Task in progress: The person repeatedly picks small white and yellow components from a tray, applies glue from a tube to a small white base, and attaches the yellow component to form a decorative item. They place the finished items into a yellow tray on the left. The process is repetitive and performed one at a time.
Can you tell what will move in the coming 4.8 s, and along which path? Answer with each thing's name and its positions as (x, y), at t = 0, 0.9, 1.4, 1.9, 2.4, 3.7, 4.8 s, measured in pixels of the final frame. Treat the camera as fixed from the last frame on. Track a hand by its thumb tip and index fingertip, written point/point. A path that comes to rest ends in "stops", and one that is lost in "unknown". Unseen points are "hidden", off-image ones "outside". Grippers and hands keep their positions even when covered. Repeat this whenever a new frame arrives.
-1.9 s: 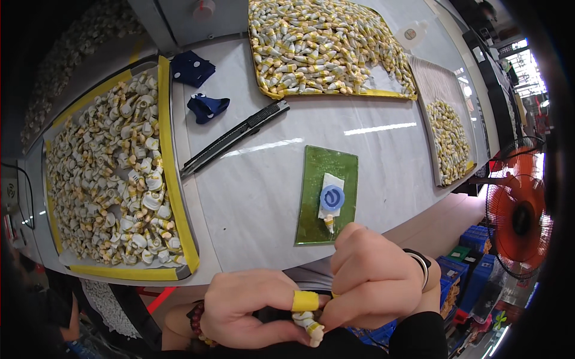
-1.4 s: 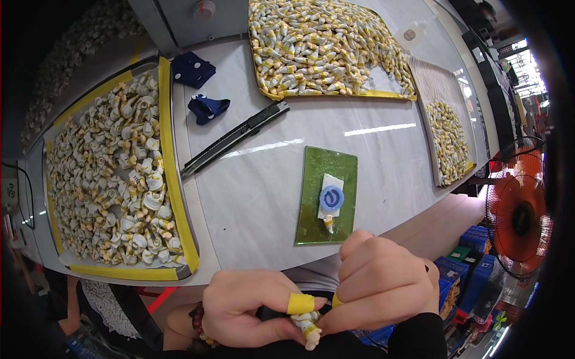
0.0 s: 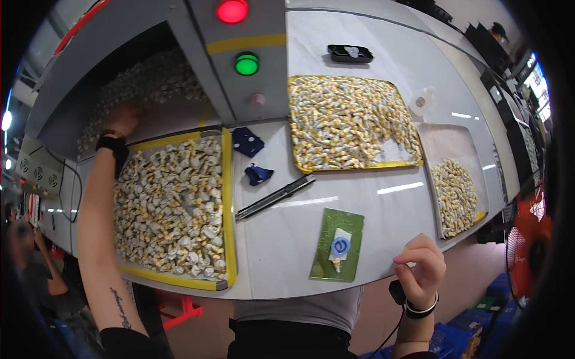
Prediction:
white and yellow figurine body: hidden hidden (252, 321) (276, 285) (262, 255) (256, 254) (264, 246)
left hand: (135, 116)/(135, 109) (93, 240)/(105, 228) (237, 317)/(271, 314) (263, 292)/(297, 285) (246, 258)/(286, 256) (232, 253)/(273, 250) (244, 245)/(281, 242)
right hand: (396, 265)/(398, 259) (413, 284)/(415, 280) (422, 286)/(425, 280) (385, 135)/(359, 119) (408, 137)/(390, 125) (383, 148)/(373, 137) (383, 123)/(381, 119)

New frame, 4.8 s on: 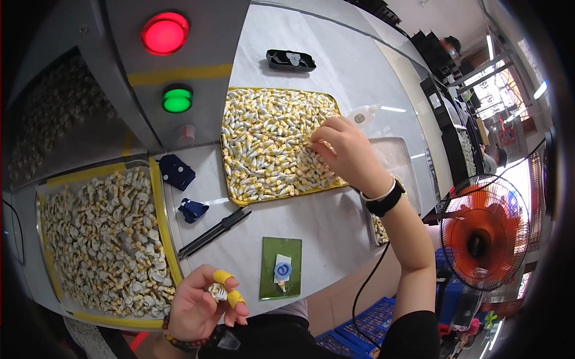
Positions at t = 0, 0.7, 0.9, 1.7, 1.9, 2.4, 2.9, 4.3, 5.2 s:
white and yellow figurine body: (217, 292) (225, 308) (222, 308) (275, 312) (275, 311) (279, 318) (281, 323) (250, 308) (242, 306)
small white and yellow limb piece: (310, 145) (293, 274) (287, 273) (297, 310) (294, 311) (289, 311) (284, 313) (259, 314) (254, 313)
left hand: (201, 298)/(229, 280) (214, 320)/(236, 294) (208, 322)/(233, 296) (266, 318)/(280, 304) (268, 315)/(280, 303) (269, 312)/(284, 317) (275, 310)/(284, 321) (252, 320)/(247, 292) (236, 323)/(244, 291)
right hand: (319, 145)/(318, 140) (311, 277)/(302, 270) (305, 280)/(295, 271) (306, 310)/(304, 304) (304, 311)/(301, 305) (297, 307)/(297, 310) (298, 311)/(292, 313) (378, 200)/(378, 192) (330, 272)/(321, 265)

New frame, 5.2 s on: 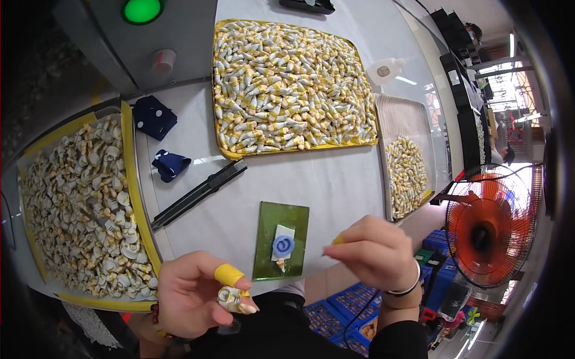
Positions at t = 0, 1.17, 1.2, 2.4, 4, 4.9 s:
white and yellow figurine body: (231, 299) (276, 332) (275, 332) (279, 333) hidden hidden
small white and yellow limb piece: (247, 308) (293, 336) (293, 336) (293, 338) hidden hidden
small white and yellow limb piece: (325, 254) (287, 323) (284, 324) (286, 324) hidden hidden
left hand: (223, 323)/(234, 276) (280, 340)/(272, 320) (282, 340)/(274, 322) (287, 331)/(275, 310) (73, 88)/(72, 62) outside
right hand: (343, 251)/(334, 243) (291, 323)/(298, 316) (289, 325)/(298, 318) (286, 331)/(297, 325) (316, 321)/(331, 296) (355, 146)/(356, 141)

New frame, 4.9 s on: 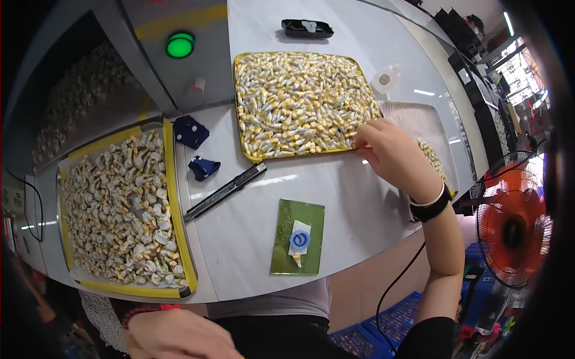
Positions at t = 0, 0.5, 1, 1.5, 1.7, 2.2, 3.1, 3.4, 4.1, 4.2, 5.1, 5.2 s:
white and yellow figurine body: hidden (251, 311) (260, 315) (254, 310) (253, 306) (284, 314) (286, 320) (290, 318) (286, 328) (282, 329) (274, 328) (262, 319)
small white and yellow limb piece: hidden hidden (310, 245) (301, 248) (308, 246) (289, 312) (292, 313) (295, 317) (292, 331) (289, 332) (279, 332) (278, 323)
left hand: outside (227, 311)/(278, 319) (241, 322)/(278, 306) (239, 318)/(265, 300) (236, 313)/(264, 295) (268, 311)/(288, 312) (274, 310)/(289, 317) (285, 323)/(293, 316) (291, 338)/(284, 322) (289, 340)/(281, 324) (280, 336)/(275, 316) (261, 335)/(259, 308)
right hand: (363, 149)/(363, 144) (365, 166)/(350, 159) (335, 251)/(318, 239) (324, 259)/(310, 246) (332, 259)/(317, 244) (308, 311)/(298, 307) (315, 315)/(298, 311) (312, 315)/(301, 315) (307, 328)/(299, 323) (305, 330)/(297, 326) (297, 331)/(290, 325) (282, 308)/(273, 295)

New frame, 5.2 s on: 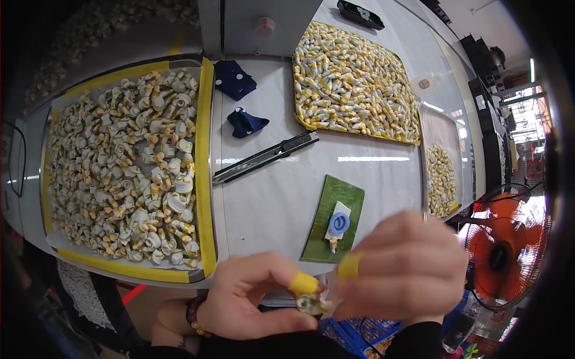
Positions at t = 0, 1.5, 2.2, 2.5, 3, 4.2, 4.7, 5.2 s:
dark blue polka-dot cloth: (245, 123) (327, 298) (330, 277) (351, 291) (223, 75) stops
white and yellow figurine body: (307, 303) (324, 281) (318, 283) (315, 288) (306, 300) (276, 295) (272, 296) (272, 301)
small white and yellow limb piece: (325, 307) (333, 273) (328, 276) (324, 277) (313, 292) hidden hidden hidden
small white and yellow limb piece: hidden hidden hidden hidden hidden (372, 213) (347, 227) (335, 226)
left hand: (304, 322)/(303, 291) (307, 291)/(315, 281) (310, 296)/(312, 283) (300, 294)/(315, 286) (280, 303)/(314, 289) (257, 307)/(284, 281) (250, 313)/(278, 282) (257, 324)/(280, 287)
right hand: (346, 288)/(345, 272) (347, 301)/(337, 312) (340, 291)/(325, 296) (376, 282)/(373, 274) (412, 122)/(409, 89) (380, 215)/(382, 208) (358, 235)/(357, 225) (355, 238)/(346, 225)

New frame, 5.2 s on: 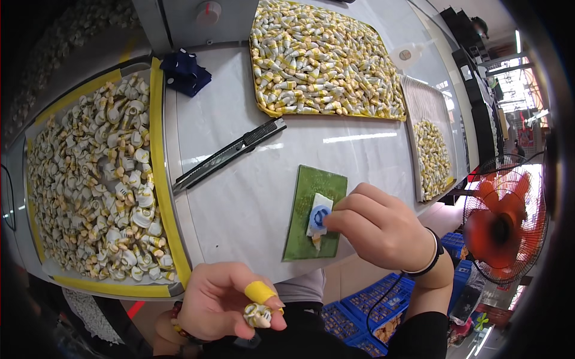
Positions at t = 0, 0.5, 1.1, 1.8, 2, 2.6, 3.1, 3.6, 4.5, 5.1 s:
white and yellow figurine body: (257, 315) (283, 325) (313, 325) (317, 325) (319, 319) (312, 319) (315, 322) (320, 327) (313, 310) hidden
small white and yellow limb piece: hidden (301, 329) (328, 329) (327, 329) (331, 323) hidden hidden hidden hidden hidden
small white and yellow limb piece: (324, 222) (334, 269) (320, 315) (320, 314) (326, 308) hidden hidden hidden hidden hidden
left hand: (242, 341)/(265, 299) (290, 334)/(293, 305) (310, 328)/(307, 311) (315, 322)/(307, 309) (320, 319)/(314, 299) (308, 326)/(315, 299) (320, 329)/(320, 300) (321, 330)/(322, 303) (308, 323)/(316, 291) (61, 172)/(53, 135)
right hand: (348, 233)/(337, 221) (347, 265)/(344, 261) (329, 314)/(331, 311) (327, 314)/(329, 308) (326, 314)/(336, 309) (327, 324)/(332, 309) (323, 321)/(328, 313) (324, 314)/(331, 315) (328, 311)/(327, 303) (340, 304)/(350, 295)

